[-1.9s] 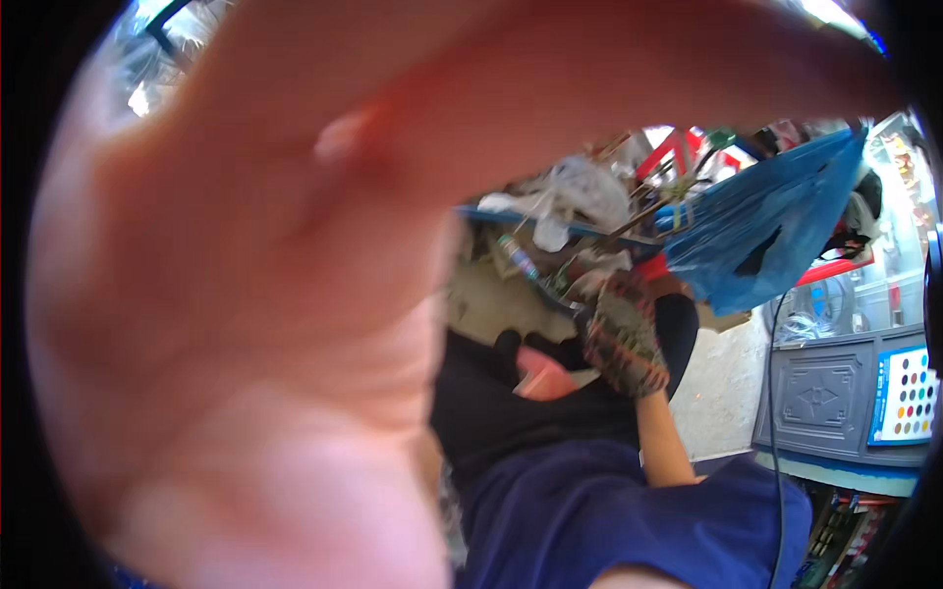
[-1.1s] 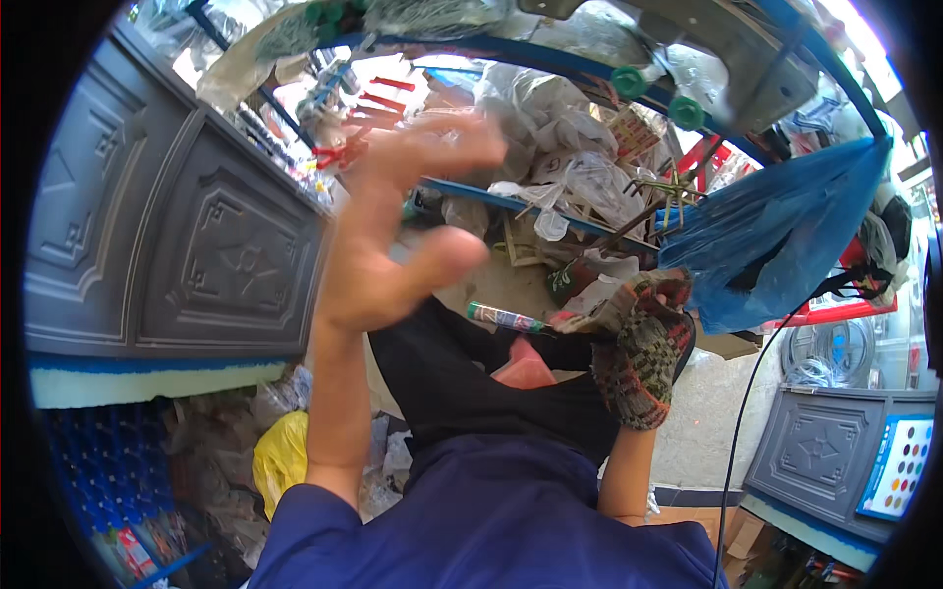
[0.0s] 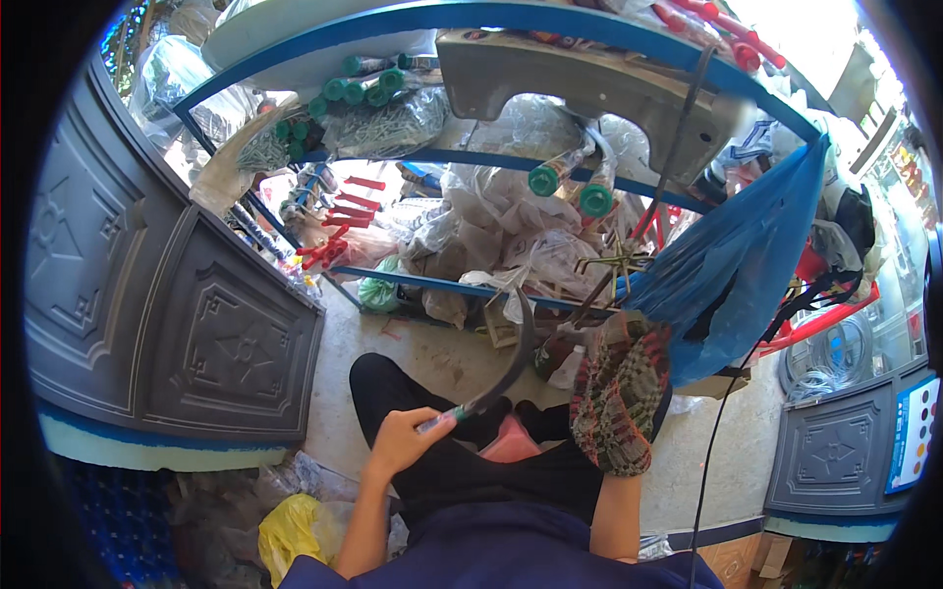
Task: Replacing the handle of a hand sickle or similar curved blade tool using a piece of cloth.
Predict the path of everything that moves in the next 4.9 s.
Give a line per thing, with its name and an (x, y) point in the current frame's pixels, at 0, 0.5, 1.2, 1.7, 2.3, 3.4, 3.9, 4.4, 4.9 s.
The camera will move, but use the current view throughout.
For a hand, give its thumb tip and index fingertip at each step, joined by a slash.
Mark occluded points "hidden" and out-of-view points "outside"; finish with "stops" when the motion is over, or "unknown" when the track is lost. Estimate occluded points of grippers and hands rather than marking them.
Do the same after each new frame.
sickle with green-capped handle: (483, 401) (512, 404) (508, 359) (492, 340) (472, 351) (434, 360) (465, 361) (447, 362) (422, 360)
patterned knitted cloth: (619, 390) (539, 415) (502, 450) (529, 433) (520, 438) (507, 458) (522, 446) (510, 448) (512, 474)
left hand: (452, 428)/(444, 428) (488, 422)/(482, 419) (462, 391)/(460, 403) (501, 363)/(503, 332) (482, 368)/(474, 373) (441, 360)/(451, 380) (471, 386)/(456, 356) (445, 385)/(451, 371) (427, 363)/(449, 370)
right hand: (589, 404)/(596, 373) (527, 404)/(536, 374) (515, 419)/(504, 399) (500, 402)/(502, 376) (489, 386)/(493, 382) (477, 443)/(472, 416) (479, 419)/(494, 363) (452, 416)/(466, 359) (451, 446)/(453, 400)

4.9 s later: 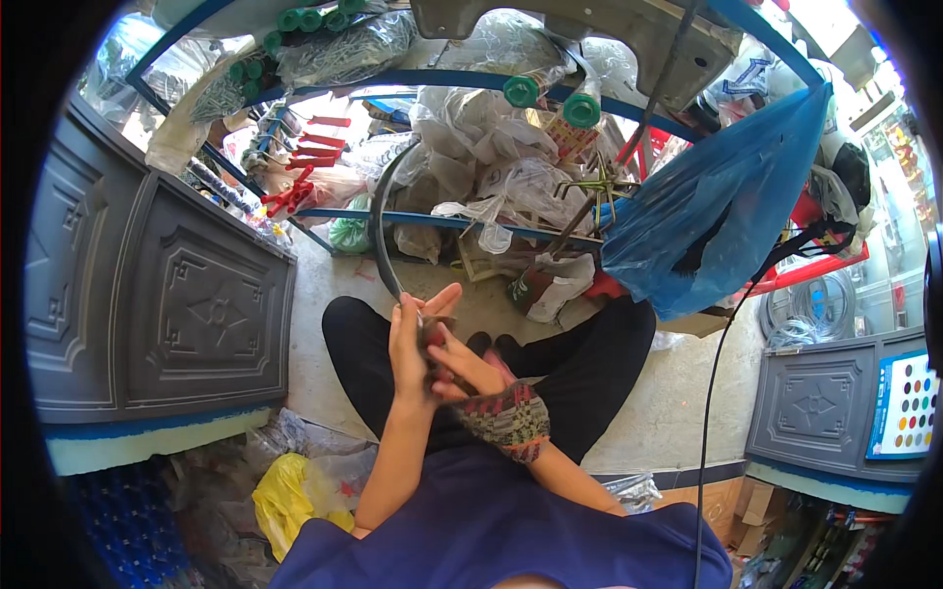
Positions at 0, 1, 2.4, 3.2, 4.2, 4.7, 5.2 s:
sickle with green-capped handle: (398, 292) (355, 213) (506, 68) stops
patterned knitted cloth: (498, 412) (510, 360) stops
left hand: (403, 294)/(428, 300) (357, 271)/(337, 214) unknown
right hand: (432, 384)/(433, 333) (490, 369)/(492, 328) (484, 365)/(482, 331) (484, 385)/(480, 340) (477, 393)/(481, 341) (484, 385)/(491, 346) (474, 392)/(480, 338)

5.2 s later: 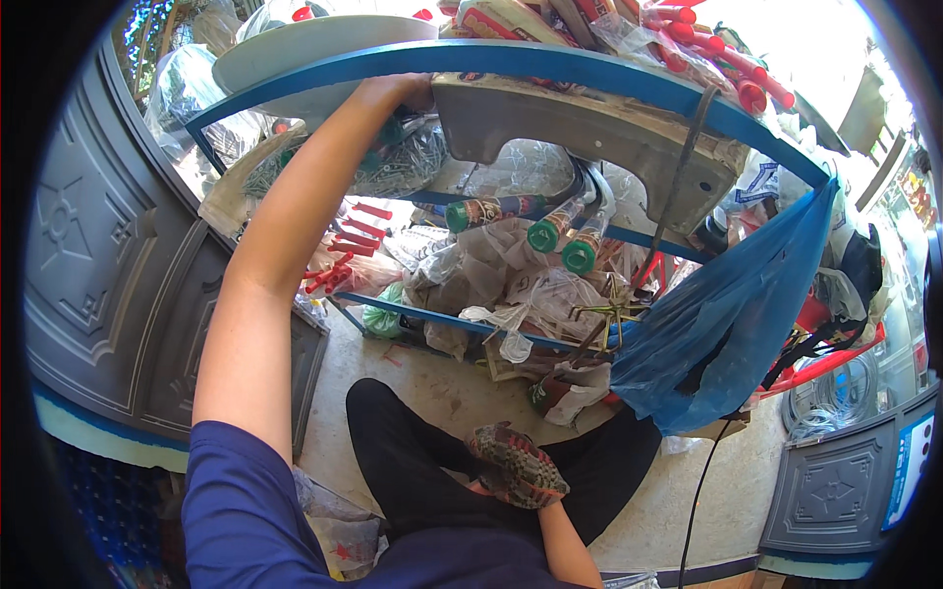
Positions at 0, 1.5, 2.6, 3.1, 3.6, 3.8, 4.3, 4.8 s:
sickle with green-capped handle: (430, 100) (342, 411) (479, 395) (486, 401) (488, 435) (490, 439) (472, 442) (454, 416)
patterned knitted cloth: (516, 465) (481, 444) (498, 457) (514, 455) (530, 440) (537, 434) (533, 441) (501, 474)
left hand: (450, 87)/(443, 66) (404, 434)/(381, 426) (464, 437)/(478, 434) (477, 443)/(479, 447) (489, 460)/(484, 467) (487, 460)/(481, 473) (474, 454)/(464, 467) (451, 443)/(456, 451)
right hand: (478, 489)/(490, 440) (473, 442)/(462, 412) (473, 427)/(477, 418) (489, 429)/(490, 414) (526, 399)/(520, 385) (545, 412)/(541, 395) (546, 398)/(534, 396) (456, 428)/(458, 426)

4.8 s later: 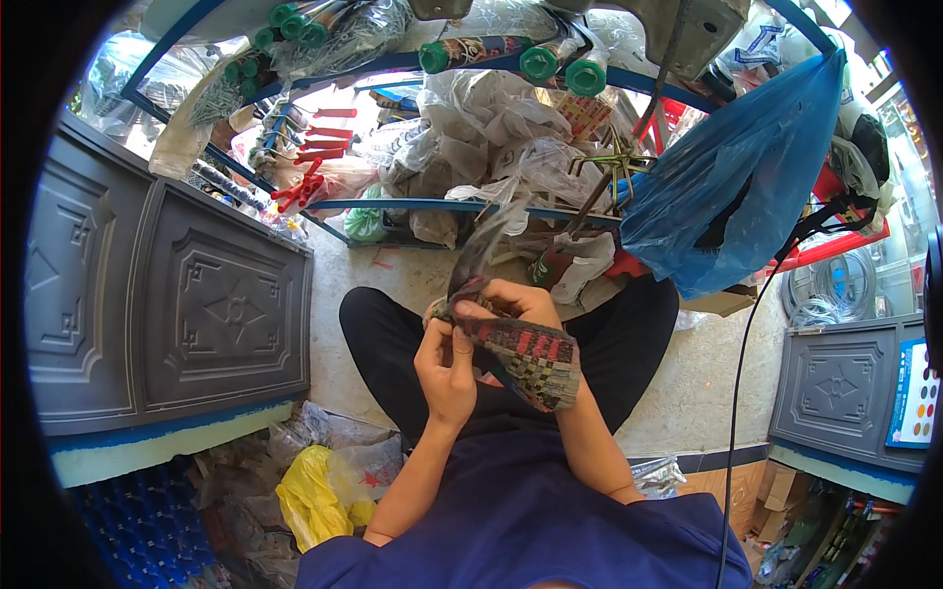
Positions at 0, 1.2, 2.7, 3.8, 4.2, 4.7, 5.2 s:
sickle with green-capped handle: (460, 294) (482, 265) (462, 254) (439, 198) (434, 193) (426, 187) (454, 202)
patterned knitted cloth: (523, 353) (501, 342) (502, 348) (456, 288) (478, 279) (461, 283) (460, 294)
left hand: (462, 327)/(467, 337) (407, 298)/(423, 320) (441, 231)/(466, 237) (478, 234)/(460, 201) (486, 235)/(460, 191) (447, 240)/(460, 199) (445, 229)/(458, 204)
right hand: (465, 307)/(466, 305) (483, 286)/(471, 292) (481, 363)/(496, 311) (504, 306)/(501, 295) (485, 326)/(507, 278) (500, 311)/(510, 275) (482, 351)/(479, 307)

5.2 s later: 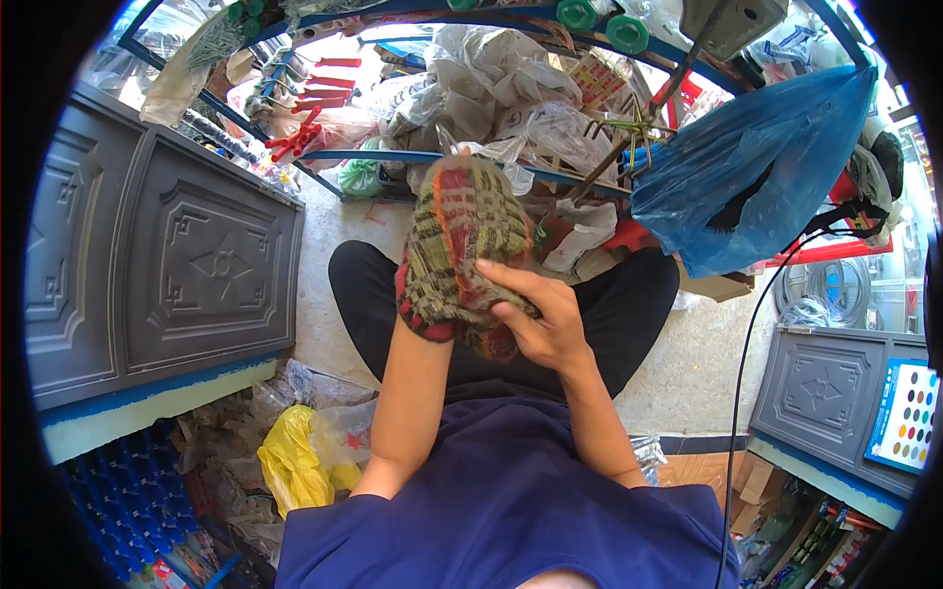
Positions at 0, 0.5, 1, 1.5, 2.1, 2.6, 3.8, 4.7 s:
sickle with green-capped handle: (462, 152) (491, 171) (561, 163) (568, 166) (522, 231) (470, 299) (344, 283) outside
patterned knitted cloth: (464, 247) (478, 258) (522, 243) (516, 231) (510, 252) (544, 260) (551, 276) (521, 258)
left hand: (452, 177)/(467, 152) (503, 187)/(509, 198) (490, 284)/(478, 275) (495, 314)/(488, 309) (451, 284)/(445, 255) (416, 330)/(419, 300) (216, 350)/(213, 283) outside
right hand: (485, 310)/(485, 262) (489, 281)/(500, 233) (528, 236)/(514, 224) (527, 242)/(518, 223) (498, 267)/(494, 245) (535, 272)/(540, 252) (574, 260)/(573, 250) (519, 272)/(518, 248)

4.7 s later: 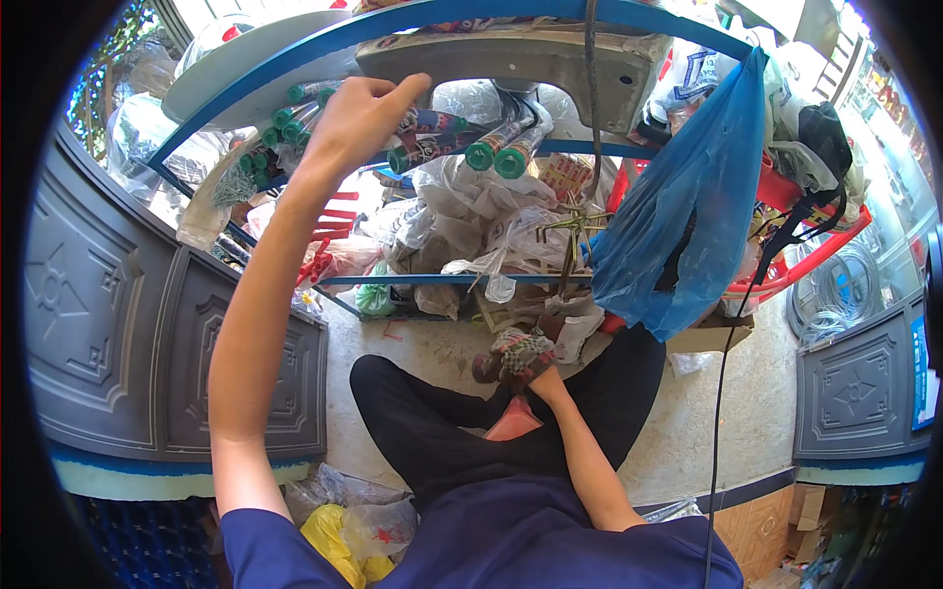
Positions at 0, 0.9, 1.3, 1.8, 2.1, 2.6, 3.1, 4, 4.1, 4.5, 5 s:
sickle with green-capped handle: (449, 144) (449, 144) (449, 144) (449, 144) (432, 150) (479, 149) (489, 176) (489, 176) (489, 176) (489, 176) hidden
sickle with green-capped handle: (460, 125) (481, 179) (496, 221) (503, 234) (490, 257) (488, 252) (451, 238) (466, 181) (470, 173) (452, 127) (493, 105)
patterned knitted cloth: (516, 358) (504, 365) (527, 271) (527, 307) (520, 309) (476, 358) (445, 386) (458, 407) (460, 405) (468, 401) (468, 403)
left hand: (420, 83)/(402, 114) (311, 113)/(301, 91) (438, 333)/(449, 337) (381, 204)/(358, 201) (385, 171)/(371, 158) (424, 186)/(440, 172) (440, 284)/(448, 274) (433, 233)/(400, 216) (434, 226)/(400, 212) (446, 137)/(428, 130) (490, 111)/(474, 104)
right hand: (516, 370)/(511, 349) (513, 356)/(508, 348) (564, 271)/(551, 260) (568, 290)/(556, 290) (554, 283)/(547, 294) (487, 341)/(472, 319) (444, 364)/(432, 326) (453, 392)/(436, 377) (455, 390)/(439, 375) (463, 388)/(453, 373) (463, 388)/(451, 383)

